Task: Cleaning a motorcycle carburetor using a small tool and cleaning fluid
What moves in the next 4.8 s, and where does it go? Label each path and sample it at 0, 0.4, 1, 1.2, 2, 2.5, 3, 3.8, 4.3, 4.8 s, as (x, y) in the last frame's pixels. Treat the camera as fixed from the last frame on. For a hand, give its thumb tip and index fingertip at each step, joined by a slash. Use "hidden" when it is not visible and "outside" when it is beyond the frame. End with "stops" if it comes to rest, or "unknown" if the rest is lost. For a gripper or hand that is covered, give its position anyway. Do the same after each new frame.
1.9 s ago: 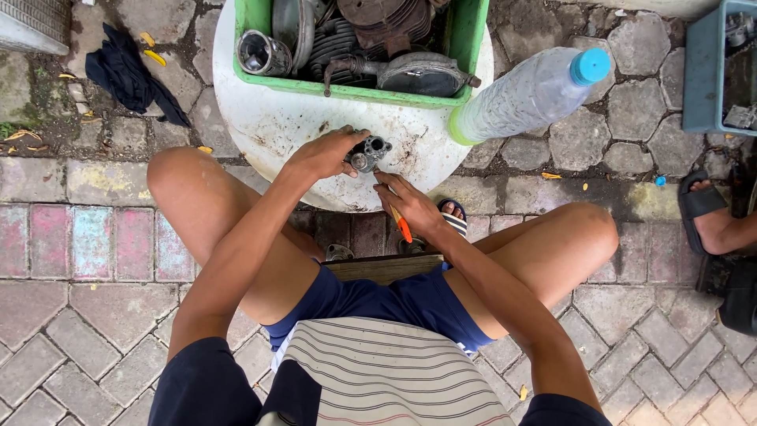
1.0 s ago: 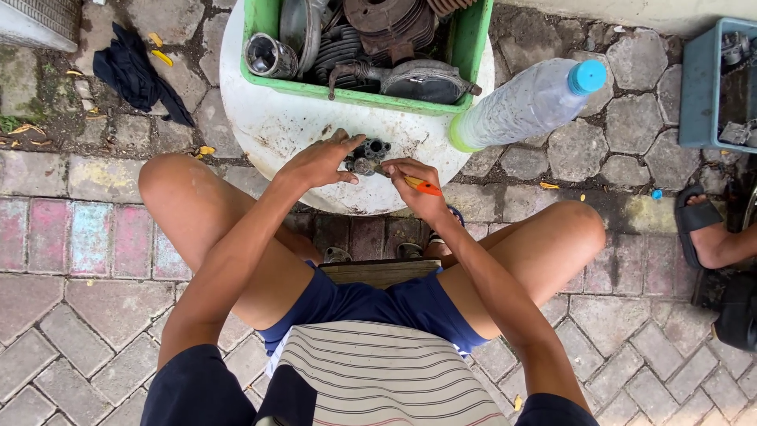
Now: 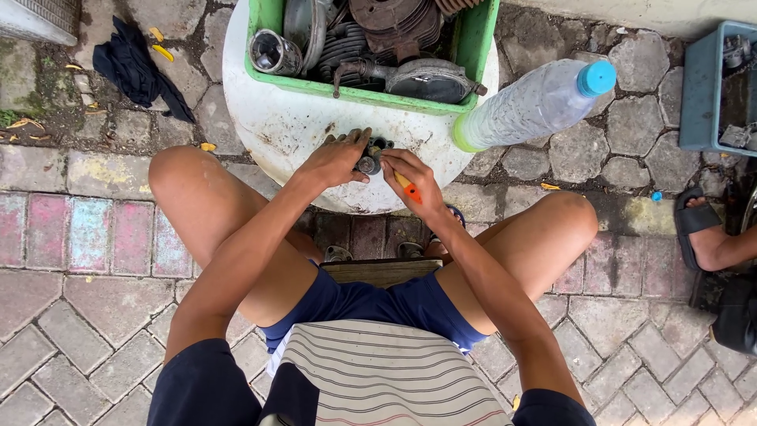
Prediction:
small brush with orange-tipped handle: (400, 179) (408, 158) (400, 156) (414, 147) (418, 146) (421, 152) (419, 149) (409, 152) (412, 155) (414, 160)
left hand: (369, 185)/(368, 133) (367, 182)/(361, 130) (364, 175)/(361, 135) (355, 174)/(363, 133) (372, 182)/(364, 125) (385, 168)/(375, 138) (381, 169)/(373, 135) (372, 171)/(366, 137) stops
right hand: (381, 165)/(376, 162) (390, 145)/(385, 148) (381, 140)/(377, 140) (398, 133)/(396, 126) (401, 135)/(398, 139) (403, 141)/(397, 147) (403, 137)/(396, 142) (398, 141)/(389, 147) (398, 147)/(389, 154) (402, 154)/(392, 160)

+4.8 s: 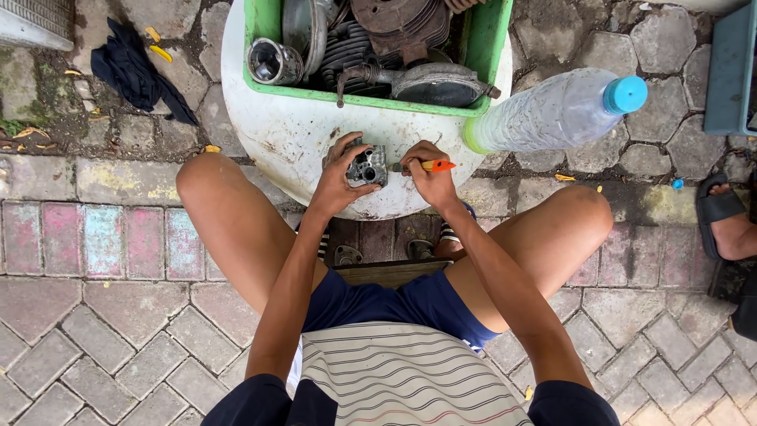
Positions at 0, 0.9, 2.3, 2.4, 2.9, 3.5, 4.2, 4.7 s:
small brush with orange-tipped handle: (423, 166) (417, 205) (393, 218) (389, 220) (393, 215) (396, 192) (406, 178) (404, 185)
left hand: (383, 182)/(373, 143) (381, 181)/(369, 144) (369, 176)/(365, 143) (369, 173)/(365, 142) (369, 163)/(362, 135) (370, 159)/(360, 127) (361, 176)/(359, 145) (363, 177)/(363, 150)
right hand: (411, 160)/(400, 166) (401, 186)/(387, 188) (387, 202)/(382, 195) (387, 203)/(379, 194) (390, 198)/(385, 187) (385, 172)/(383, 155) (388, 159)/(375, 166) (385, 162)/(373, 171)

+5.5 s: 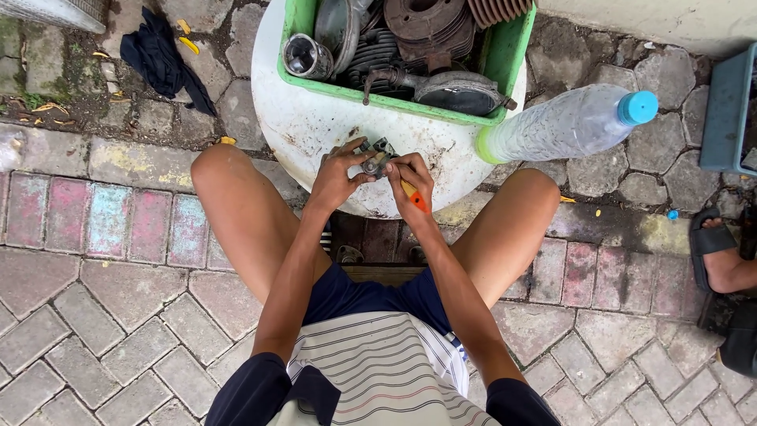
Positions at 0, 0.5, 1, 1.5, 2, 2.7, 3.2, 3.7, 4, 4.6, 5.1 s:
small brush with orange-tipped handle: (406, 187) (409, 185) (415, 183) (417, 178) (411, 187) (421, 176) (423, 179) (421, 199) (420, 199) (428, 192) (420, 203)
left hand: (378, 174)/(376, 149) (378, 173)/(374, 152) (377, 172)/(375, 149) (378, 174)/(373, 151) (380, 176)/(373, 153) (380, 177)/(374, 153) (381, 177)/(375, 152) (379, 175)/(379, 138) (379, 177)/(381, 141) (390, 184)/(389, 141) (389, 182)/(389, 141)
right hand: (391, 165)/(383, 171) (396, 162)/(386, 172) (393, 167)/(384, 187) (404, 158)/(396, 170) (397, 165)/(388, 169) (405, 158)/(397, 153) (407, 156)/(402, 145) (409, 177)/(398, 171) (417, 179)/(406, 172) (417, 188)/(413, 175) (413, 193)/(405, 183)

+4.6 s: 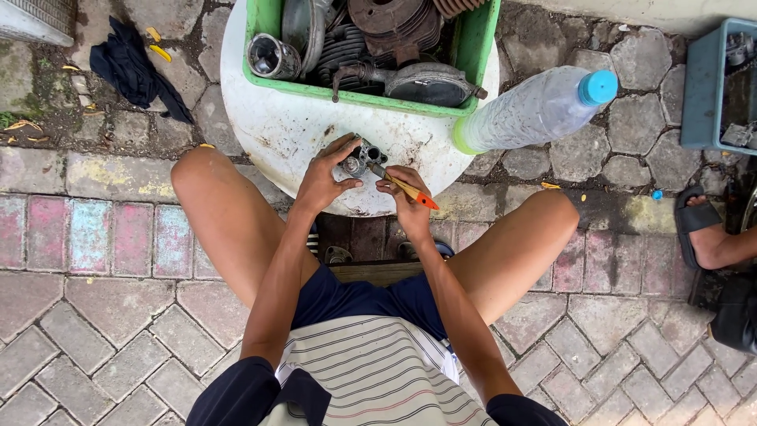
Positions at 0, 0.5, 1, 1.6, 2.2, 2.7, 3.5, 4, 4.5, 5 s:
small brush with orange-tipped handle: (405, 187) (396, 198) (393, 202) (393, 200) (395, 197) (397, 193) (396, 198) (421, 188) (411, 184) (402, 193)
left hand: (367, 181)/(362, 138) (365, 179)/(362, 138) (366, 178)/(362, 138) (365, 173)/(362, 137) (365, 172)/(362, 136) (370, 175)/(360, 135) (368, 167)/(352, 149) (361, 163)/(353, 150) (346, 153)/(345, 137) (343, 151)/(346, 136)
right hand: (393, 183)/(387, 170) (388, 189)/(379, 179) (386, 195)/(376, 182) (385, 196)/(378, 185) (388, 195)/(379, 183) (393, 189)/(384, 179) (391, 190)/(381, 184) (414, 172)/(399, 169) (411, 171)/(391, 173) (399, 176)/(380, 183)

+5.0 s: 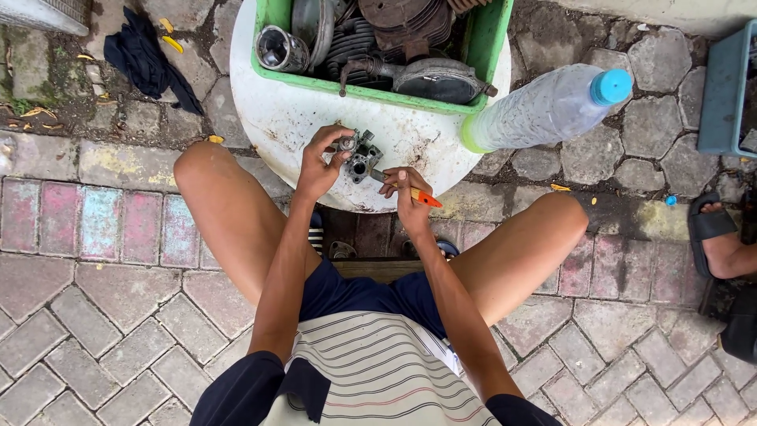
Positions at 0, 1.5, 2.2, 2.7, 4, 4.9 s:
small brush with orange-tipped handle: (407, 189) (394, 203) (409, 187) (405, 188) (394, 197) (396, 193)
right hand: (404, 172)/(385, 179) (388, 190)/(375, 190) (408, 172)/(392, 171) (404, 173)/(387, 175) (389, 188)/(376, 183) (384, 179)/(376, 172)

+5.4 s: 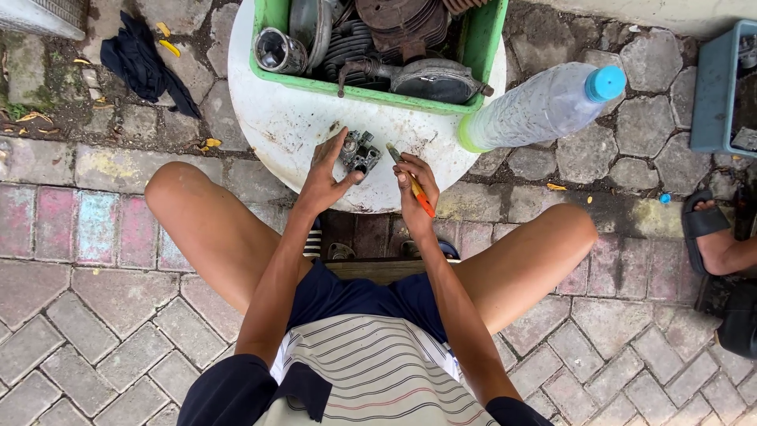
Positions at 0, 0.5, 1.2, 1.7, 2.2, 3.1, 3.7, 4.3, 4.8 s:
small metal carburetor: (360, 153) (360, 153) (379, 160) stops
small brush with orange-tipped handle: (412, 182) (422, 173) (437, 155) (423, 166) (414, 172) (418, 159) (411, 164) (417, 161) (404, 143)
left hand: (364, 168)/(347, 127) (368, 175)/(340, 134) (380, 176)/(380, 131) stops
right hand: (406, 170)/(397, 163) (407, 168)/(405, 156) (416, 154)/(416, 147) (410, 168)/(400, 158) (404, 166)/(392, 164) (404, 158)/(397, 154) (400, 156)/(391, 153) (404, 154)/(394, 149) (394, 150)/(392, 144)

